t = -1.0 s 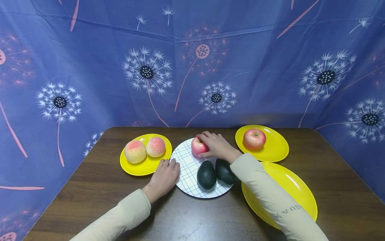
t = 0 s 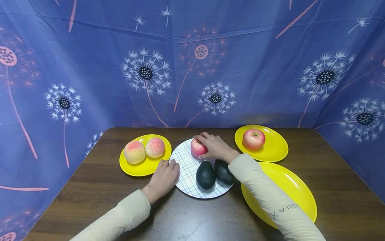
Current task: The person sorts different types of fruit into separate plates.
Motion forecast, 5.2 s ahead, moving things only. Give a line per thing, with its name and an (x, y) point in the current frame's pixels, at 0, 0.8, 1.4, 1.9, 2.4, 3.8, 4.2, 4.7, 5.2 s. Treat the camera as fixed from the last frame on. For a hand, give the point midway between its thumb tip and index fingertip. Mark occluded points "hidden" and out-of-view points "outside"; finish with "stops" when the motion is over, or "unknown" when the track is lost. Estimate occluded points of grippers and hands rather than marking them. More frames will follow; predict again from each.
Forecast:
red apple: (200, 148) (203, 146) (210, 142) (220, 137) (231, 132) (264, 126) (273, 129) (275, 136) (274, 140)
right hand: (200, 149) (202, 147) (210, 143) (221, 137) (233, 132) (268, 126) (276, 128) (278, 136) (277, 139)

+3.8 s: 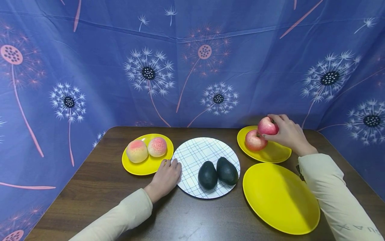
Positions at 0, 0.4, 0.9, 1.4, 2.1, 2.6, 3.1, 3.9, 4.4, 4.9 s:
red apple: (268, 127) (277, 130) (279, 137) (278, 141) stops
right hand: (271, 127) (280, 129) (282, 137) (281, 141) (279, 142) (280, 142) (281, 141) (272, 139) (257, 144) (242, 152)

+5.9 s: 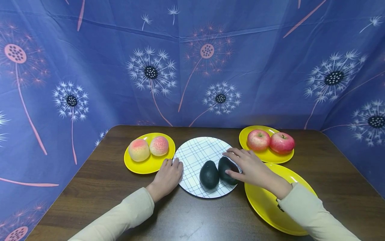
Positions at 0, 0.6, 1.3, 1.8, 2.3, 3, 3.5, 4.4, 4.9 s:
dark green avocado: (229, 171) (229, 170) (229, 169) (229, 169) (229, 168) (238, 165) (247, 164) (261, 168) (265, 173)
right hand: (229, 165) (227, 172) (228, 174) (227, 173) (227, 172) (237, 168) (248, 167) (263, 172) (268, 177)

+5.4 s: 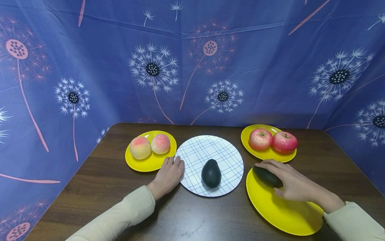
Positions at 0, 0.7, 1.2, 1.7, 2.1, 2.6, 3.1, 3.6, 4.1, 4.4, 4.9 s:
dark green avocado: (268, 176) (269, 178) (272, 177) (277, 176) (281, 176) (284, 175) stops
right hand: (271, 180) (271, 182) (268, 181) (274, 181) (278, 180) (278, 179) (274, 173) (262, 169) (248, 169) (238, 171) (226, 174)

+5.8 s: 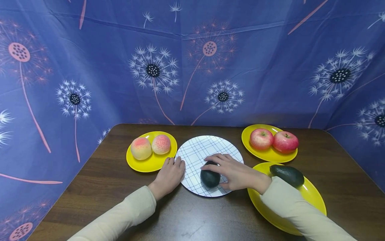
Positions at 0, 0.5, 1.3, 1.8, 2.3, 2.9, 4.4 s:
dark green avocado: (211, 175) (209, 176) (211, 174) (221, 171) (233, 170) (248, 172) (267, 184)
right hand: (214, 179) (210, 181) (211, 180) (221, 176) (233, 175) (248, 177) (265, 189)

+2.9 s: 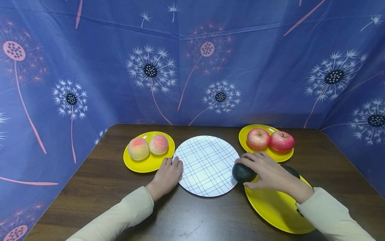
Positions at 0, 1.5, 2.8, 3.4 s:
dark green avocado: (245, 171) (264, 183) (269, 186) (268, 187)
right hand: (245, 176) (262, 188) (268, 192) (268, 193)

